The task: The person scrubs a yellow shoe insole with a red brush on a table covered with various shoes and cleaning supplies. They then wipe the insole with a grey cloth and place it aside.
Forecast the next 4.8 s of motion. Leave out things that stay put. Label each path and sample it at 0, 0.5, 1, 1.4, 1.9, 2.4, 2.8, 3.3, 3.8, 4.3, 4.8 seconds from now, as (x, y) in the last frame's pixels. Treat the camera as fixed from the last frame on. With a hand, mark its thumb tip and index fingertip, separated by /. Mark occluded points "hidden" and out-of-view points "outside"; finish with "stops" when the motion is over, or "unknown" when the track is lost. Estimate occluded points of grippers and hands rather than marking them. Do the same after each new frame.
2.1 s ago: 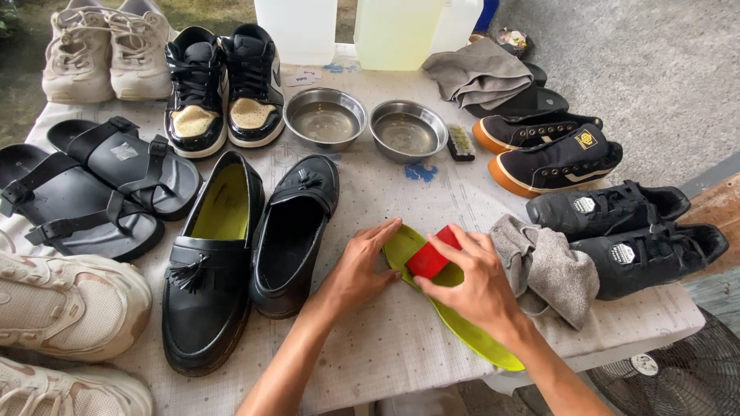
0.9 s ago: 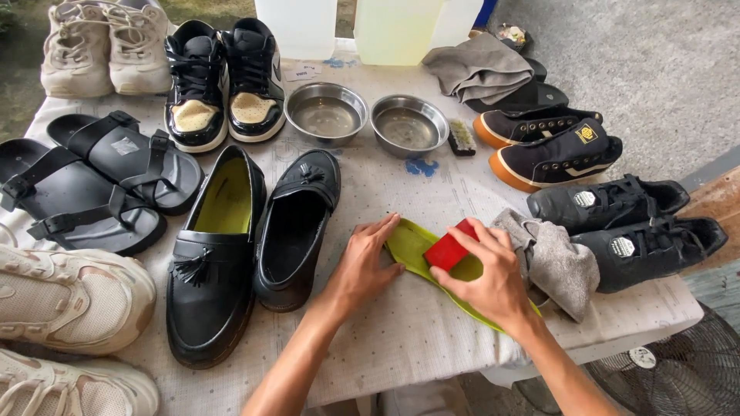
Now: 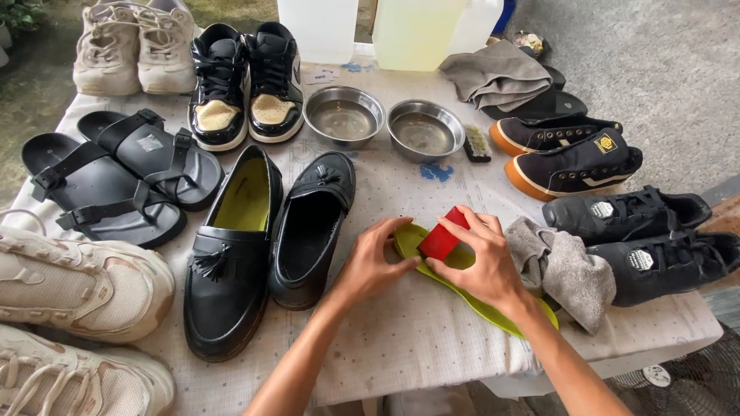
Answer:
red brush with black bristles: (444, 235) (443, 217) (439, 210) (439, 219) (437, 215) (445, 224) (436, 213) (430, 217) (450, 227) (426, 218) (441, 211)
right hand: (429, 265)/(440, 224) (431, 244)/(441, 205) (427, 236)/(436, 198) (432, 251)/(435, 211) (432, 246)/(430, 206) (448, 256)/(434, 214) (434, 247)/(427, 206) (433, 251)/(419, 212) (453, 261)/(439, 223) (427, 251)/(413, 212) (434, 242)/(435, 202)

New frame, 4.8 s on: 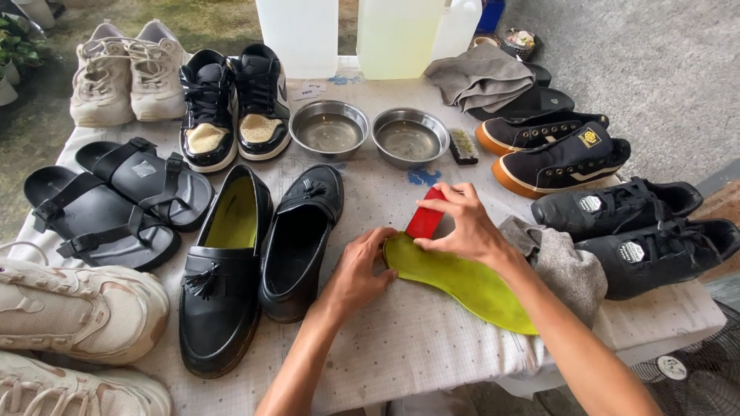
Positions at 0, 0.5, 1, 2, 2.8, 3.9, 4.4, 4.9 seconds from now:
red brush with black bristles: (427, 215) (416, 221) (416, 234) (423, 212) (424, 215) (431, 220) (431, 232) (410, 231)
right hand: (422, 246)/(420, 207) (413, 252)/(407, 215) (414, 269)/(407, 228) (413, 240)/(415, 204) (421, 246)/(417, 206) (423, 256)/(423, 215) (428, 265)/(423, 226) (400, 263)/(403, 220)

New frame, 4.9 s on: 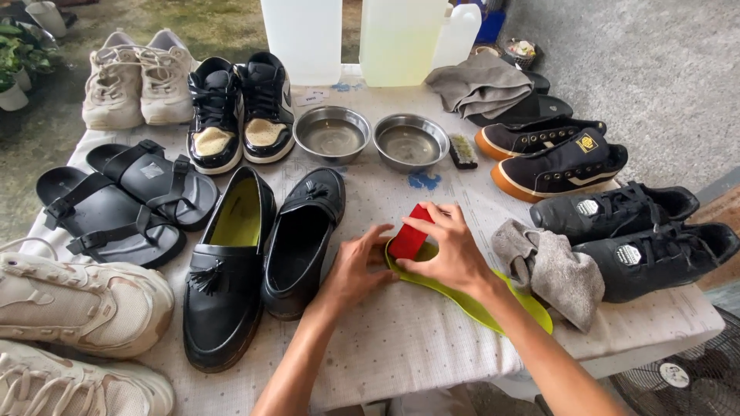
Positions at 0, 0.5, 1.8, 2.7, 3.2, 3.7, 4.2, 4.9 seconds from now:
yellow shoe insole: (468, 290) (471, 290) (433, 311) stops
red brush with black bristles: (410, 233) (406, 232) (453, 210) stops
light grey terry cloth: (552, 270) (552, 270) (552, 270) (404, 241) (480, 305) (417, 244) (425, 262) (435, 276)
left hand: (400, 281)/(397, 226) (395, 272)/(389, 223) (371, 253)/(377, 218) (417, 310)/(385, 238) (414, 308)/(386, 240) (412, 306)/(382, 230) (416, 308)/(379, 231) (411, 309)/(374, 228)
right hand: (400, 265)/(403, 223) (396, 264)/(400, 223) (471, 255)/(466, 209) (419, 260)/(399, 244) (483, 302)/(455, 294) (431, 258)/(397, 251) (426, 248)/(399, 234) (438, 268)/(400, 271)

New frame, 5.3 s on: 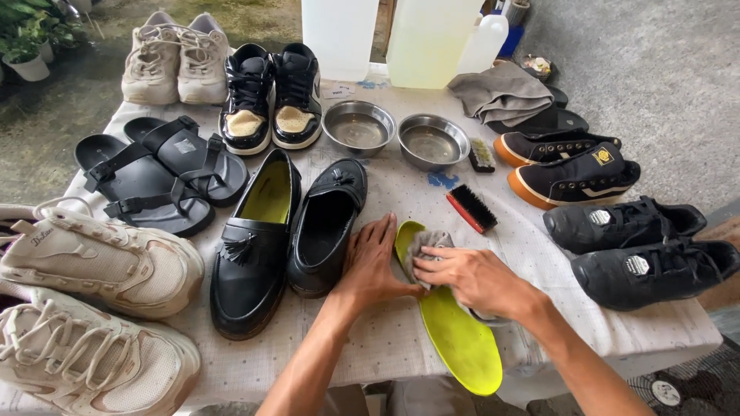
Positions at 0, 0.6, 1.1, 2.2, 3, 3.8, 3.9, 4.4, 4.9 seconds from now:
yellow shoe insole: (450, 310) (437, 317) (430, 315) (429, 298) (428, 298) (428, 299) (431, 299) (429, 304) (427, 310)
light grey terry cloth: (444, 266) (481, 247) (476, 291) (515, 347) (495, 333) (488, 323) (484, 283) (451, 294) (469, 277)
left hand: (425, 298)/(393, 218) (434, 296)/(403, 218) (426, 292)/(403, 218) (453, 325)/(423, 267) (467, 329)/(422, 264) (460, 324)/(421, 265) (460, 325)/(422, 267) (454, 332)/(406, 253) (424, 371)/(401, 295)
right hand: (460, 272)/(424, 278) (495, 259)/(452, 244) (484, 298)/(438, 297) (513, 340)/(456, 324) (488, 312)/(442, 299) (488, 295)/(459, 272) (484, 271)/(459, 251) (450, 305)/(419, 297) (451, 289)/(434, 262)

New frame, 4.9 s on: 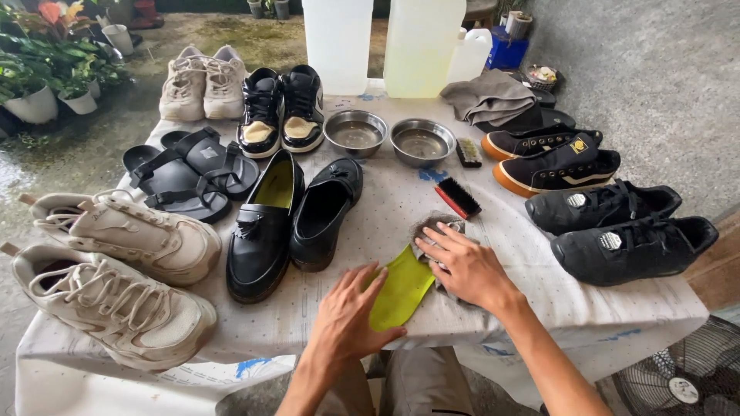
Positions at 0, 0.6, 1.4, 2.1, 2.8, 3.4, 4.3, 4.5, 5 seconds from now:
yellow shoe insole: (408, 281) (396, 266) (397, 271) (396, 267) (397, 271) (436, 219) (496, 162) (490, 159) (475, 160)
light grey terry cloth: (446, 252) (394, 273) (477, 282) (522, 257) stops
left hand: (406, 334)/(385, 268) (361, 303)/(341, 260) (363, 303)/(340, 271) (362, 306)/(343, 267) (346, 264)/(339, 231) (422, 217)/(413, 172) (425, 249)/(430, 210) (425, 251)/(429, 215) (425, 251)/(429, 218)
right hand: (432, 264)/(416, 241) (395, 260)/(380, 240) (476, 256)/(478, 269) (524, 246)/(514, 216) (433, 286)/(421, 239) (442, 257)/(442, 210) (503, 183)/(512, 152) (497, 181)/(503, 146) (485, 179)/(494, 149)

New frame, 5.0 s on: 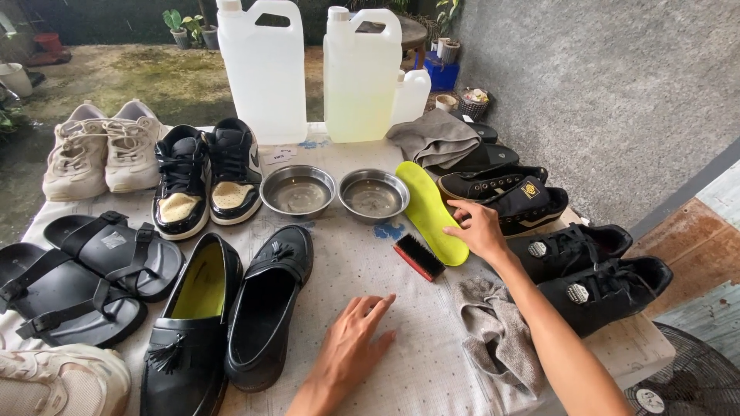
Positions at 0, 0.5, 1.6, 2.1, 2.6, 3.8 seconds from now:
yellow shoe insole: (431, 213) (430, 214) (476, 198) (471, 193) (450, 187) (424, 203)
right hand: (444, 232)/(450, 199) (442, 233)/(451, 203) (489, 218)/(492, 204) (459, 216)/(486, 182) (440, 218)/(467, 181) (414, 228)/(436, 203)

